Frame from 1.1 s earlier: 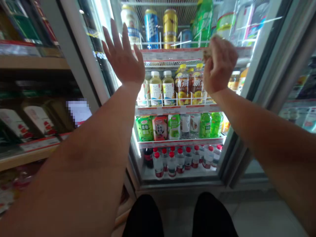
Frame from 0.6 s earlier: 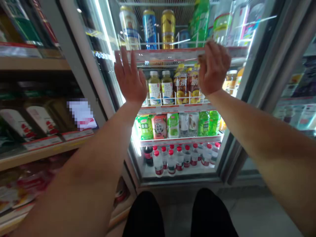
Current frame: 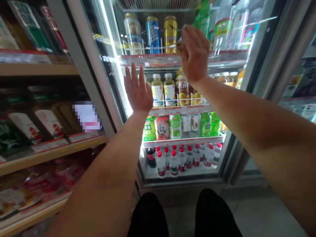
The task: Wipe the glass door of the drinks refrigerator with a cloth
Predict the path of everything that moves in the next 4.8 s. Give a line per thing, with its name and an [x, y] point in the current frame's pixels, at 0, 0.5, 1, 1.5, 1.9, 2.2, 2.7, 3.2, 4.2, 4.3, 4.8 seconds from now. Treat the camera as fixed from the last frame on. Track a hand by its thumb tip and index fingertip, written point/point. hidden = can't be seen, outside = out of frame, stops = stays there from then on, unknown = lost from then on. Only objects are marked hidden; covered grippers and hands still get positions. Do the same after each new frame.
small beige cloth: [181, 46] [162, 67] [164, 70] [171, 66] [161, 70] [153, 81] [182, 52] [188, 64] [184, 62] [180, 67] [200, 59]
right hand: [185, 52]/[180, 37] [167, 75]/[156, 61] [167, 76]/[158, 62] [173, 70]/[166, 55] [166, 80]/[155, 68] [160, 91]/[149, 82] [185, 56]/[180, 43] [192, 64]/[186, 50] [189, 73]/[181, 61] [185, 81]/[175, 71] [205, 59]/[201, 45]

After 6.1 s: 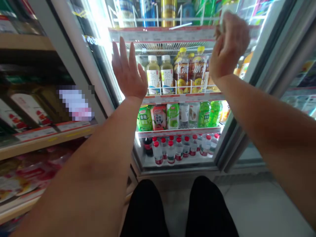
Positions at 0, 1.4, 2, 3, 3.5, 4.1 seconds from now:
small beige cloth: [221, 26] [209, 39] [209, 34] [161, 19] [153, 21] [170, 28]
right hand: [223, 38]/[222, 18] [215, 42]/[211, 22] [210, 38]/[207, 17] [165, 26]/[157, 3] [160, 34]/[146, 22] [166, 44]/[159, 17]

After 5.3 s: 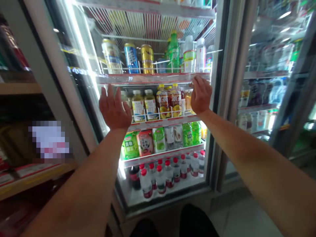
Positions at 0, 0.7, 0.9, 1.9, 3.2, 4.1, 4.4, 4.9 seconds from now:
small beige cloth: [193, 84] [198, 117] [194, 112] [136, 137] [146, 153] [188, 144] [204, 145] [188, 155]
left hand: [126, 103]/[118, 88] [126, 103]/[120, 87] [128, 115]/[123, 99] [130, 136]/[127, 124] [131, 154]/[128, 143] [132, 153]/[128, 142] [133, 153]/[128, 142] [132, 154]/[130, 143]
right hand: [196, 90]/[193, 78] [197, 122]/[196, 112] [195, 120]/[193, 109] [144, 139]/[132, 132] [149, 160]/[140, 155] [192, 146]/[187, 139] [204, 147]/[205, 138] [192, 158]/[188, 150]

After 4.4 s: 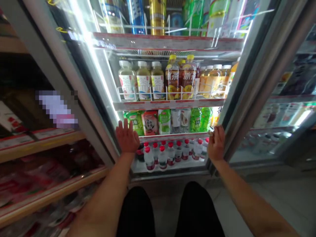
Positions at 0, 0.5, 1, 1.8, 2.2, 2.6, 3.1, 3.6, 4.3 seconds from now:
small beige cloth: [211, 134] [192, 141] [160, 145] [134, 130] [126, 100] [139, 9] outside outside outside
left hand: [136, 131]/[131, 120] [135, 132]/[133, 121] [135, 142]/[137, 132] [124, 148]/[131, 138] [117, 115]/[125, 107] [106, 50]/[118, 44] outside outside outside
right hand: [211, 135]/[215, 127] [196, 144]/[193, 136] [165, 152]/[154, 147] [132, 141]/[124, 138] [128, 108]/[117, 105] [145, 25]/[128, 11] outside outside outside

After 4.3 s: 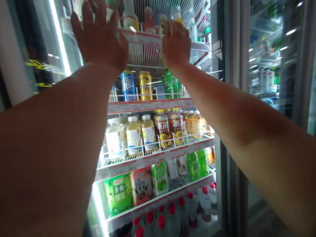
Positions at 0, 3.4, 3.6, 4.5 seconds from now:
small beige cloth: [163, 26] [144, 55] hidden hidden
right hand: [166, 34]/[162, 24] [150, 60]/[148, 54] [182, 52]/[180, 40] unknown

